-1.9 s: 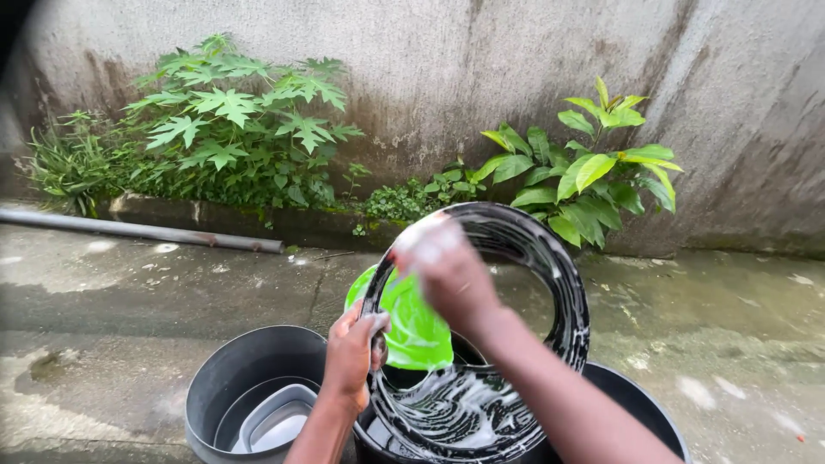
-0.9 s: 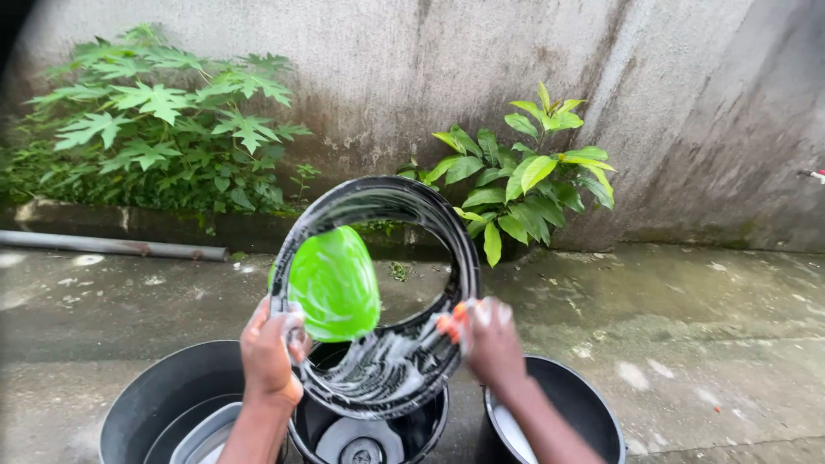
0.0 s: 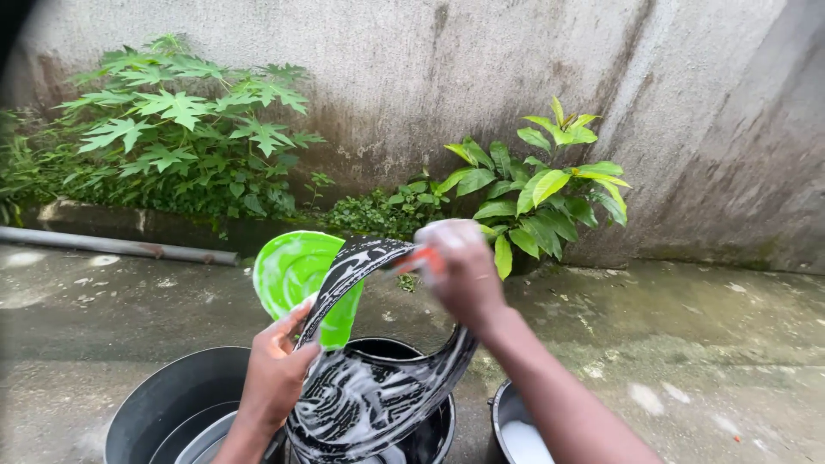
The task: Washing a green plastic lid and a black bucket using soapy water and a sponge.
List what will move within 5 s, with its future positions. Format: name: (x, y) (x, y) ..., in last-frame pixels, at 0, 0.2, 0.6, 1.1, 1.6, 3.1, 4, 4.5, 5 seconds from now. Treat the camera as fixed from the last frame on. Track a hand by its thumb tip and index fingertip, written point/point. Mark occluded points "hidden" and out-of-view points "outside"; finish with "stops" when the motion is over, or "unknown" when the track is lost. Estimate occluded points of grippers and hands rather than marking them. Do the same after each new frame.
black bin lid with green swing flap: (367, 345) (375, 347) (392, 318) (388, 307) (402, 321) (455, 339) (458, 330) (476, 350) (469, 350)
orange soapy sponge: (423, 259) (373, 279) (480, 317) (444, 374) (382, 373) (357, 347) (334, 356) (399, 288) (409, 284)
left hand: (319, 341)/(313, 300) (318, 343)/(313, 301) (313, 335)/(304, 288) (301, 332)/(296, 288) (316, 344)/(317, 310) (335, 327)/(347, 327) (304, 315)/(346, 304) (382, 332)/(390, 315) (367, 350)/(380, 315)
right hand: (423, 256)/(422, 242) (367, 281)/(365, 264) (479, 301)/(480, 305) (444, 358)/(449, 354) (377, 387)/(370, 376) (349, 346)/(347, 320) (345, 407)/(328, 388) (387, 329)/(394, 315) (414, 312)/(393, 288)

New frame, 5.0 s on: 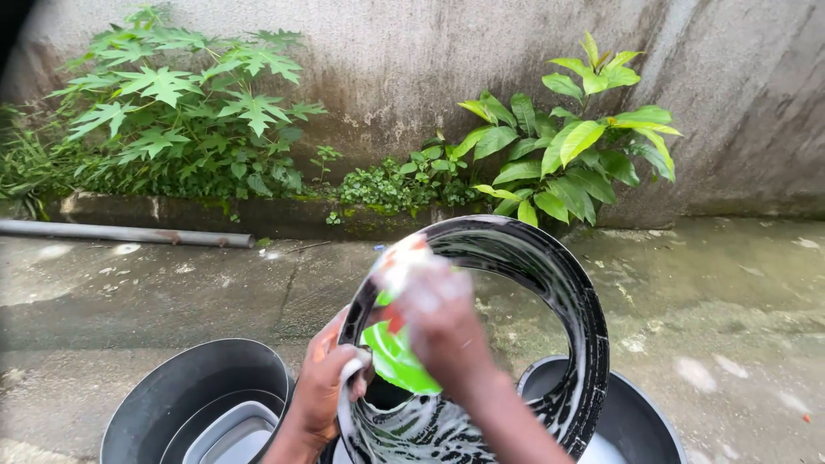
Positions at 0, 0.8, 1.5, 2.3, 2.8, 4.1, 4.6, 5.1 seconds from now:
black bin lid with green swing flap: (474, 348) (423, 352) (414, 369) (397, 384) (414, 377) (429, 397) (421, 347) (424, 343)
orange soapy sponge: (400, 277) (518, 267) (508, 286) (476, 278) (464, 275) (369, 326) (536, 270) (429, 254)
left hand: (357, 353)/(374, 310) (321, 330)/(310, 327) (326, 334)/(308, 344) (307, 325)/(289, 347) (326, 349)/(309, 334) (355, 356)/(352, 327) (305, 328)/(327, 335) (319, 327)/(340, 329)
right hand: (407, 310)/(381, 283) (498, 265)/(511, 241) (496, 276)/(505, 257) (458, 274)/(471, 250) (450, 280)/(453, 256) (388, 327)/(366, 312) (534, 258)/(570, 237) (424, 251)/(439, 228)

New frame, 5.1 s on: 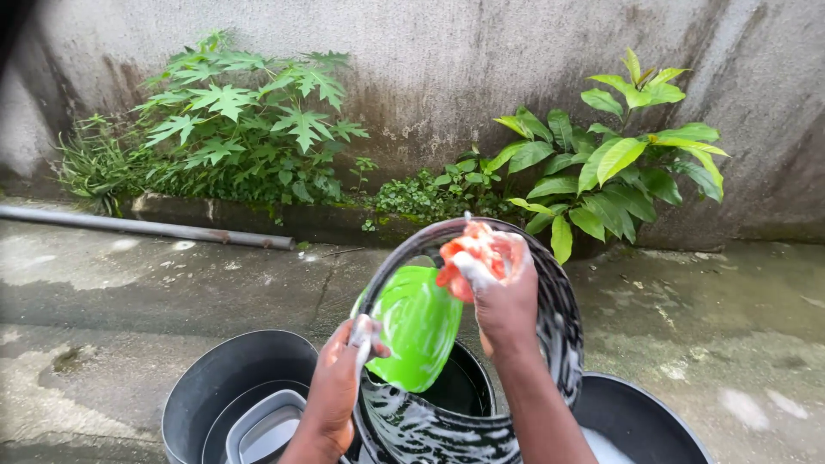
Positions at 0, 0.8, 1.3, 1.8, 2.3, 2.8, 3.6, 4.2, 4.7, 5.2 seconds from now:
black bin lid with green swing flap: (458, 348) (439, 331) (456, 344) (464, 340) (431, 304) (423, 305) (442, 319) (446, 322) (460, 318) (486, 346)
orange soapy sponge: (467, 262) (362, 400) (396, 383) (376, 359) (364, 380) (389, 404) (389, 399) (416, 388) (416, 388) (410, 384)
left hand: (361, 325)/(379, 329) (291, 314)/(329, 309) (332, 331)/(357, 322) (353, 337)/(373, 319) (322, 312)/(340, 307) (312, 306)/(333, 301) (351, 315)/(359, 302) (359, 319)/(368, 306) (356, 318)/(371, 308) (375, 340)/(391, 329)
right hand: (463, 259)/(478, 238) (365, 405)/(367, 395) (395, 385)/(402, 360) (372, 361)/(380, 345) (362, 385)/(375, 352) (404, 432)/(386, 397) (391, 414)/(388, 378) (421, 406)/(415, 379) (418, 397)/(422, 370) (420, 402)/(423, 364)

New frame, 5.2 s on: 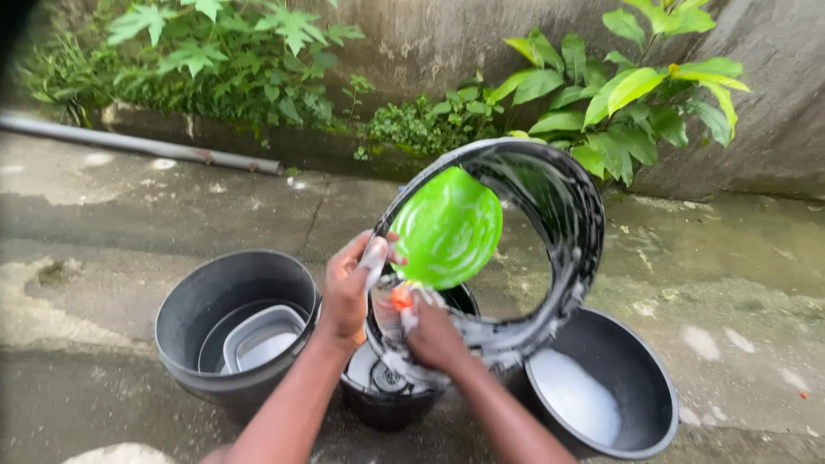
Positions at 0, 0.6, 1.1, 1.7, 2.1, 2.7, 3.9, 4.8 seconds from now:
black bin lid with green swing flap: (485, 258) (436, 246) (449, 279) (451, 290) (473, 306) (453, 253) (446, 290) (451, 322)
orange soapy sponge: (404, 300) (450, 305) (403, 207) (537, 193) (490, 211) (586, 205) (554, 217) (462, 226)
left hand: (378, 247)/(392, 240) (331, 228)/(349, 223) (376, 270)/(386, 244) (379, 283)/(397, 250) (388, 274)/(388, 272) (361, 246)/(343, 231) (379, 234)/(357, 246) (391, 255)/(380, 262)
right hand: (413, 316)/(416, 284) (457, 318)/(450, 300) (414, 250)/(388, 221) (532, 199)/(533, 166) (495, 208)/(494, 182) (572, 203)/(585, 184) (539, 219)/(544, 200) (463, 223)/(462, 204)

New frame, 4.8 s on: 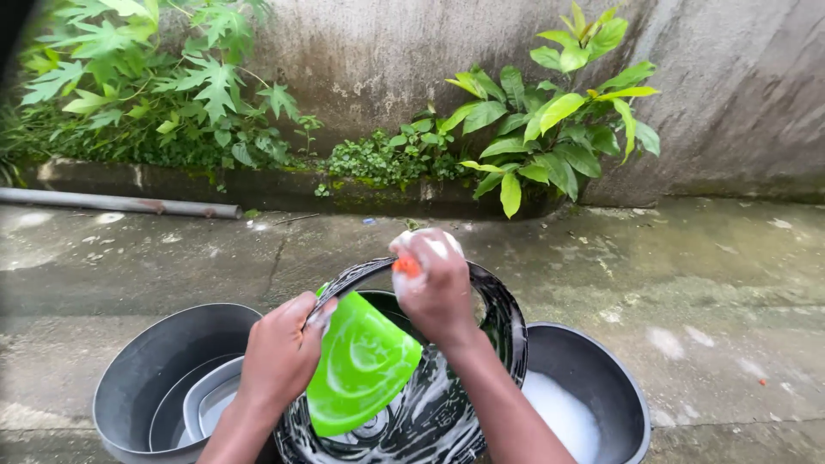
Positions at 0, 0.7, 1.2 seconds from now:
black bin lid with green swing flap: (402, 367) (385, 282) (385, 288)
orange soapy sponge: (406, 266) (500, 300) (495, 297)
left hand: (335, 302)/(325, 310) (275, 281)/(265, 296) (267, 269)/(309, 272)
right hand: (408, 263)/(404, 243) (511, 280)/(512, 260) (509, 276)/(504, 264)

